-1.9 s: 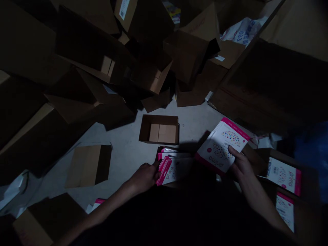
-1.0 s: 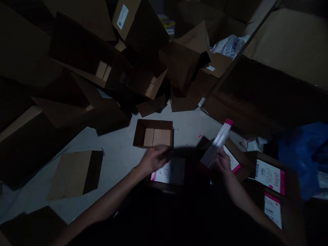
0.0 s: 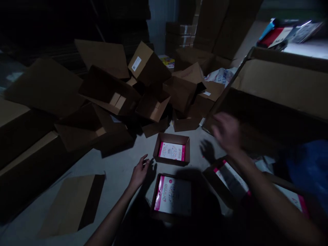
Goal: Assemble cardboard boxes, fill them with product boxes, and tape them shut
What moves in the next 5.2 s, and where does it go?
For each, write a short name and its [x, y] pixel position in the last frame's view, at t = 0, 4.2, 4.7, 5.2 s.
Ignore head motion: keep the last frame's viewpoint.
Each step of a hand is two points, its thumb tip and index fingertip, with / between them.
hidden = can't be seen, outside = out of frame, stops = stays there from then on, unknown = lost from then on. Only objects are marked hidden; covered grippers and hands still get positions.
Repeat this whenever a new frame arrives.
stack of pink and white product packs: hidden [208, 173] [207, 177] [185, 161]
left hand: [149, 160]/[147, 155] [202, 178]/[201, 165] [203, 180]/[206, 169] [165, 150]/[164, 138]
right hand: [212, 126]/[215, 116] [221, 184]/[200, 177] [221, 182]/[205, 174] unknown

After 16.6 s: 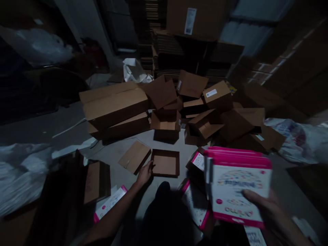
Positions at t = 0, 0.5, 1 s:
stack of pink and white product packs: [238, 186] [169, 165] hidden
left hand: [150, 169]/[153, 160] [149, 172]/[151, 158] [149, 169]/[147, 157]
right hand: [242, 191]/[239, 178] [167, 165]/[166, 160] unknown

